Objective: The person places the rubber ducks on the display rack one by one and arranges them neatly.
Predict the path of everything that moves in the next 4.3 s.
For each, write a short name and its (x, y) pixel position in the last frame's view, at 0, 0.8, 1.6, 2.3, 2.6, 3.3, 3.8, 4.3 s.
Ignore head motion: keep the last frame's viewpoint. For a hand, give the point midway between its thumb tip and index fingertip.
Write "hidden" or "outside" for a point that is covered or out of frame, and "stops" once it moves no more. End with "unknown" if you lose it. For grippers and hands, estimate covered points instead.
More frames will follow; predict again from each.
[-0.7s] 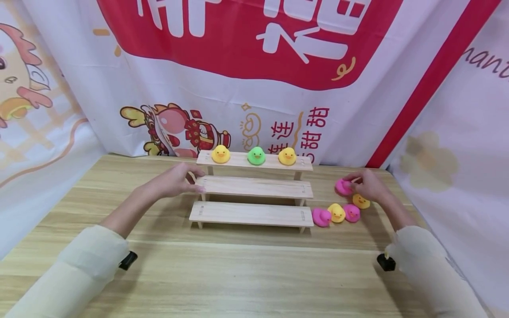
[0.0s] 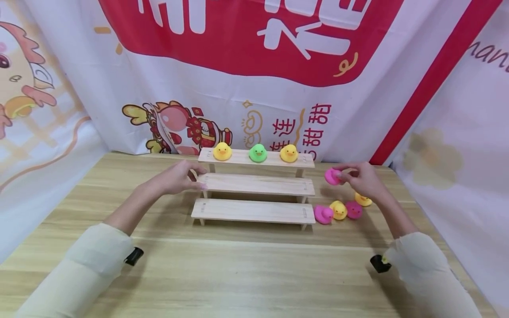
pink rubber duck: (333, 177) (324, 173) (314, 172) (287, 178) (279, 181) (263, 182) (247, 181) (237, 181)
right hand: (330, 173) (321, 169) (311, 171) (285, 178) (277, 180) (260, 179) (245, 179) (234, 178)

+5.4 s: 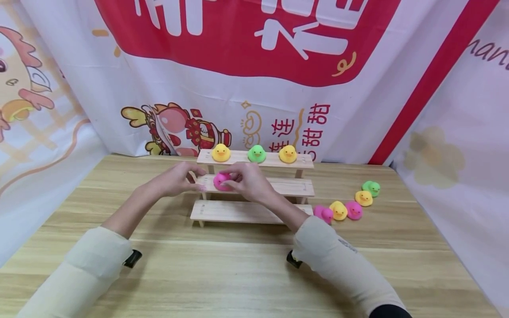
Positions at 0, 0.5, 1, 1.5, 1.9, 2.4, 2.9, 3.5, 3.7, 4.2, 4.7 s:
right hand: (218, 179) (216, 176) (216, 176) (216, 177) (222, 178) (218, 178) (229, 180) (261, 183) (273, 184) (303, 186) (320, 198)

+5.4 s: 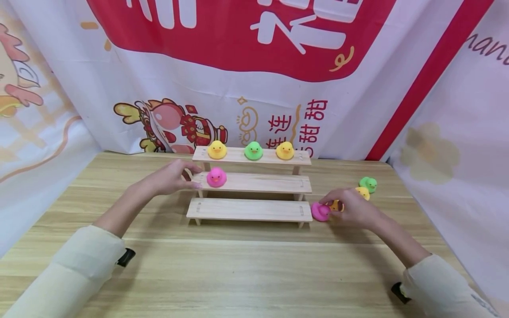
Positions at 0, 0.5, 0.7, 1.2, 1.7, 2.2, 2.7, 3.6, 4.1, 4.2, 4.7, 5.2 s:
pink rubber duck: (321, 211) (320, 209) (321, 203) (324, 187) (317, 177) (306, 176) (298, 177) (280, 176) (270, 178) (268, 178) (258, 180) (255, 179)
right hand: (319, 209) (319, 207) (320, 203) (322, 188) (314, 178) (304, 175) (295, 176) (278, 178) (270, 177) (267, 177) (255, 180) (252, 179)

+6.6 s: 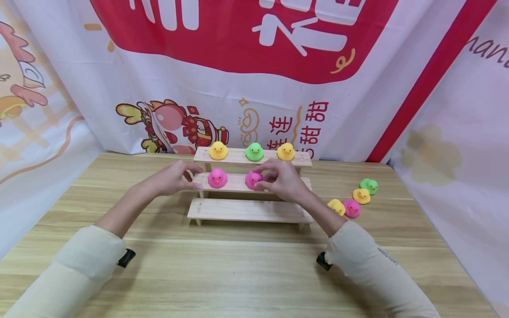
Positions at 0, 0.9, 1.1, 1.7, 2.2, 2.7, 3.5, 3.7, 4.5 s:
right hand: (251, 179) (271, 182) (281, 184) (310, 182) (326, 192) (337, 196) (345, 205) stops

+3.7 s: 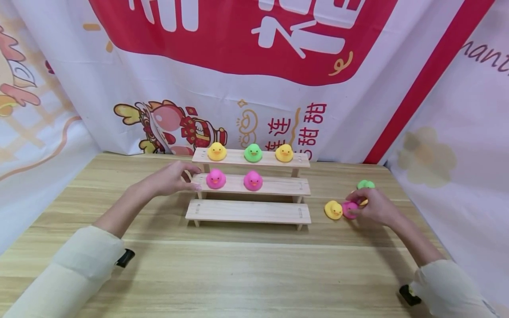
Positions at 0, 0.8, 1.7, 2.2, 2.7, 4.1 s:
pink rubber duck: (350, 209) (351, 205) (344, 193) (337, 188) (327, 187) (300, 184)
right hand: (343, 207) (344, 206) (341, 191) (333, 186) (323, 185) (297, 180)

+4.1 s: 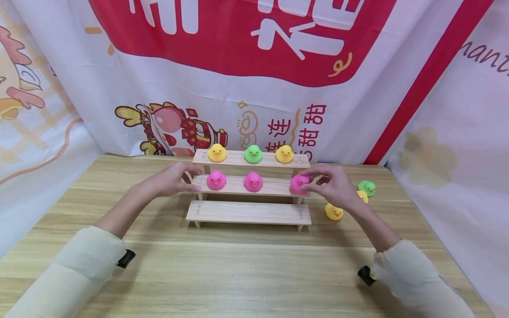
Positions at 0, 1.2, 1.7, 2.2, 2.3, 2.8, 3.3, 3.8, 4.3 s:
pink rubber duck: (300, 185) (285, 185) stops
right hand: (296, 181) (281, 182) (281, 183) (280, 183) (280, 183) (281, 183) (293, 181) (314, 185) (327, 198)

